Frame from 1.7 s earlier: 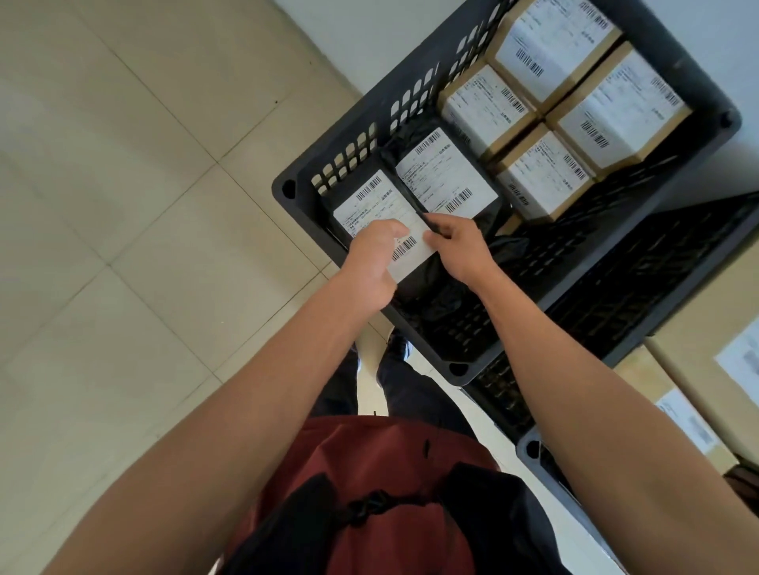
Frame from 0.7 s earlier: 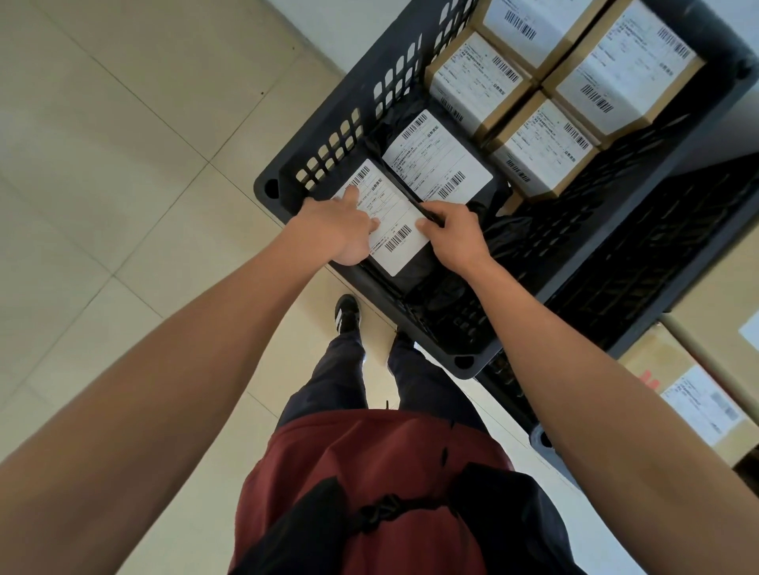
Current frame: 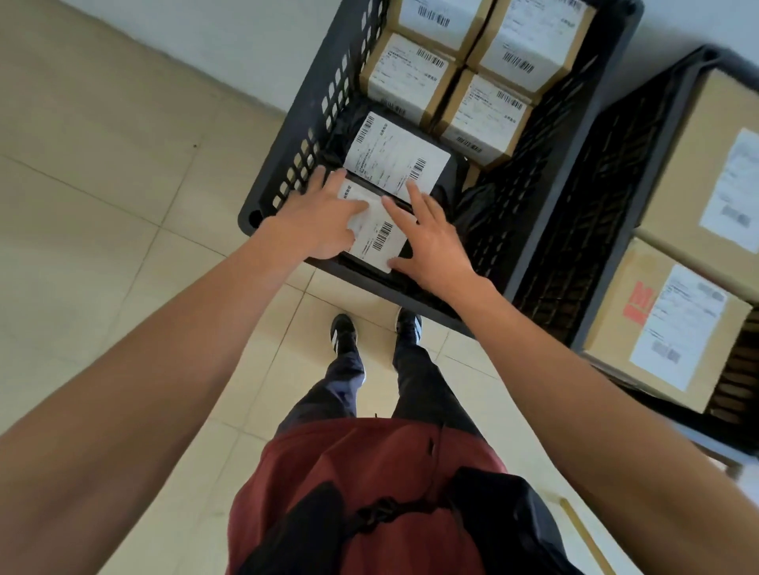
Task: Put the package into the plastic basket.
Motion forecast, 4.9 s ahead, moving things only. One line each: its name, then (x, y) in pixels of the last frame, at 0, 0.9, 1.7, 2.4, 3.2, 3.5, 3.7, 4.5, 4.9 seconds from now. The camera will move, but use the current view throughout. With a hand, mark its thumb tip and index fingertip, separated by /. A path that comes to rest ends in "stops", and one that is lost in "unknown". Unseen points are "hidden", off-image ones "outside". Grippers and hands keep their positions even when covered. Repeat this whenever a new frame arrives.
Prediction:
left hand: (346, 233)/(363, 202) (494, 212)/(502, 201) outside outside outside outside outside outside outside
right hand: (396, 263)/(391, 201) (581, 284)/(587, 251) outside outside outside outside outside outside outside

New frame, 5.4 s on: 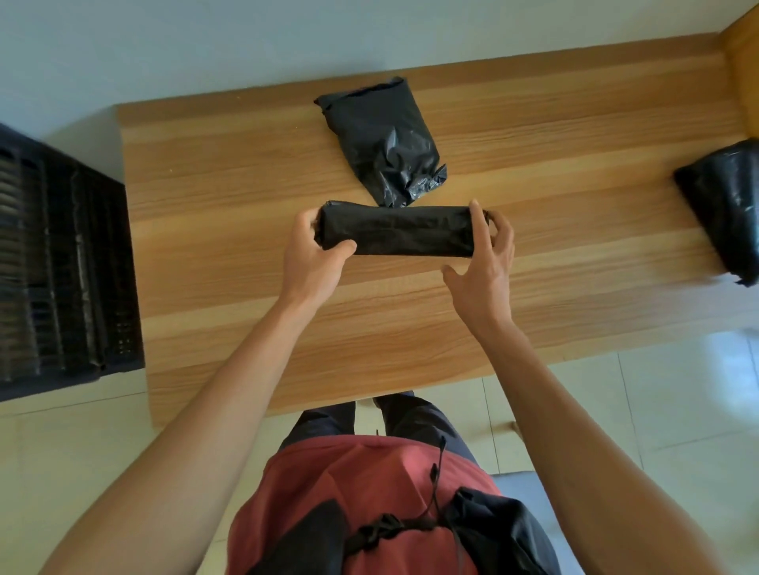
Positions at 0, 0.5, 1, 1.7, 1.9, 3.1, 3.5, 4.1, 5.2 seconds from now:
boxy black package with white label: (401, 229) (378, 241) (367, 231) (358, 178) (382, 171) (0, 355) outside outside outside
left hand: (352, 242)/(331, 212) (331, 254)/(287, 201) (346, 251)/(334, 200) (344, 199)/(310, 183) (344, 210)/(292, 171) (27, 440)/outside outside outside outside
right hand: (448, 272)/(472, 206) (433, 255)/(437, 200) (412, 199)/(414, 122) (410, 231)/(411, 184) (429, 226)/(430, 184) (85, 381)/(65, 350) outside outside outside

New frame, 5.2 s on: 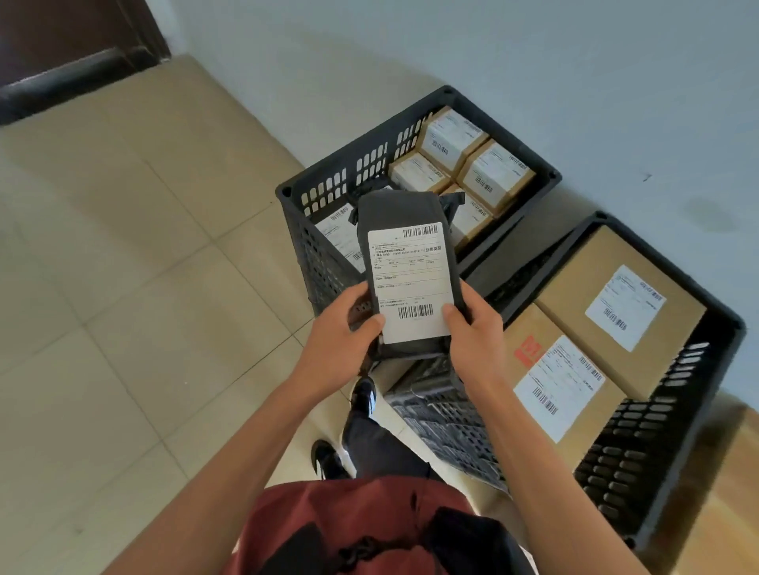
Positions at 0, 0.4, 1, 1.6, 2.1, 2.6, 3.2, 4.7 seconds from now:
boxy black package with white label: (409, 273) (415, 198) (397, 183) (402, 177) (401, 195) (404, 189) (401, 171) hidden
left hand: (378, 317)/(374, 281) (392, 235)/(392, 217) (399, 219)/(394, 216) (379, 185)/(387, 176) (366, 206)/(376, 200) (374, 199)/(382, 193) (444, 196)/(458, 189) outside
right hand: (452, 309)/(439, 278) (458, 227)/(450, 200) (436, 201)/(424, 189) (421, 219)/(429, 199) (405, 250)/(405, 237) (410, 240)/(416, 225) (479, 229)/(499, 222) outside

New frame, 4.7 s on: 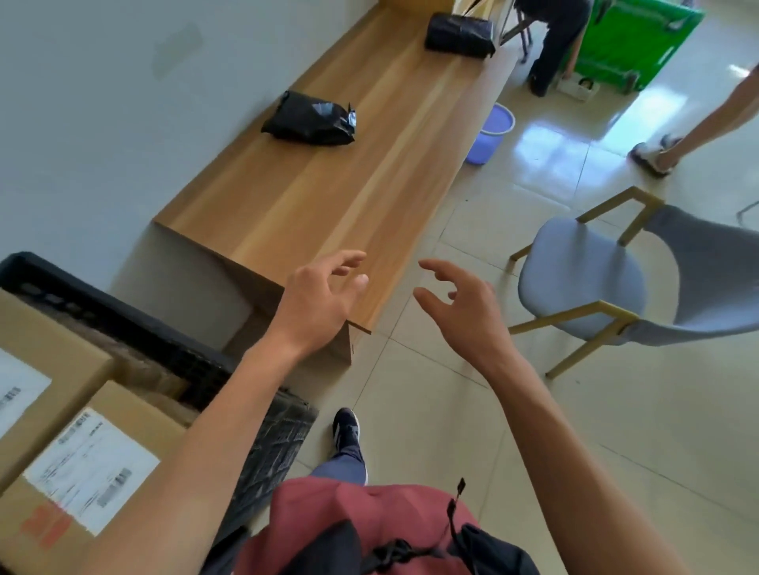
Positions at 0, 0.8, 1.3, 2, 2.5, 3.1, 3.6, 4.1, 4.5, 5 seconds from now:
crinkled black mailer bag: (311, 120) (311, 120) (311, 120) (311, 120) (311, 120) (312, 121) (303, 89) (315, 74) (309, 81) (303, 88)
left hand: (362, 274)/(363, 252) (477, 124)/(475, 112) (437, 91)/(431, 83) (355, 98)/(345, 97) (317, 106)/(303, 113) (312, 113)/(304, 116) (293, 89)/(294, 98) (293, 71)/(305, 76) (324, 100)/(301, 83) (316, 98)/(286, 92)
right hand: (416, 288)/(419, 260) (516, 143)/(516, 127) (473, 99)/(467, 84) (394, 96)/(382, 89) (352, 91)/(343, 89) (328, 100)/(318, 105) (326, 67)/(325, 78) (328, 36)/(321, 54) (330, 70)/(315, 70) (335, 81)/(315, 75)

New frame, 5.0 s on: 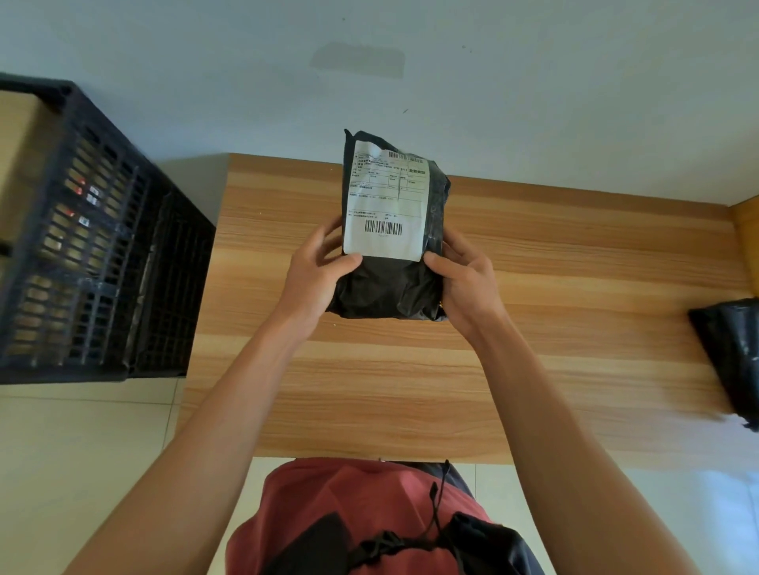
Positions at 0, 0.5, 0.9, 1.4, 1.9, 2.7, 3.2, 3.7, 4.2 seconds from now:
crinkled black mailer bag: (391, 228) (348, 251) (299, 287) (111, 376) outside outside outside outside outside
left hand: (360, 259)/(351, 217) (317, 300)/(299, 251) (279, 340)/(254, 293) (92, 426)/(64, 391) outside outside outside outside outside
right hand: (425, 263)/(423, 230) (391, 274)/(382, 251) (338, 299)/(340, 266) (155, 367)/(122, 338) outside outside outside outside outside

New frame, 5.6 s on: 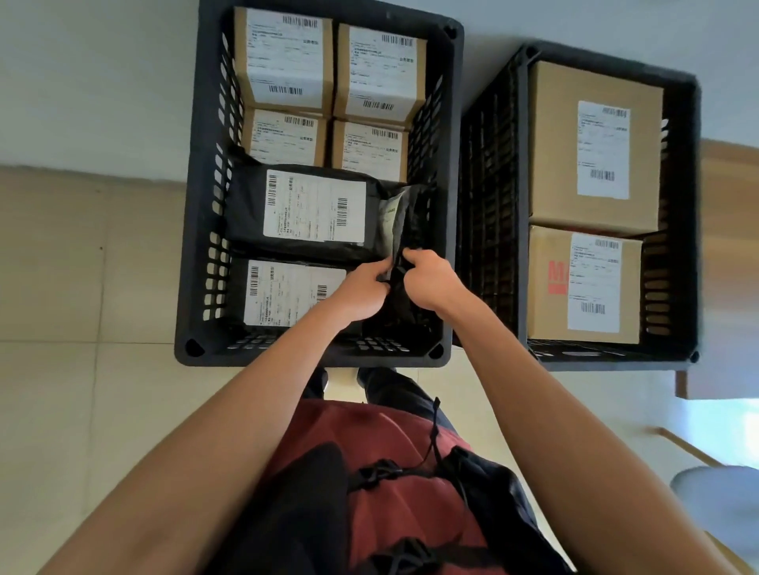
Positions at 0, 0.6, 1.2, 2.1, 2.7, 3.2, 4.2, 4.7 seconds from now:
left hand: (383, 286)/(401, 256) (378, 246)/(389, 223) (613, 327)/(631, 292) outside outside outside outside outside
right hand: (418, 273)/(410, 248) (447, 258)/(455, 236) (646, 368)/(671, 337) outside outside outside outside outside

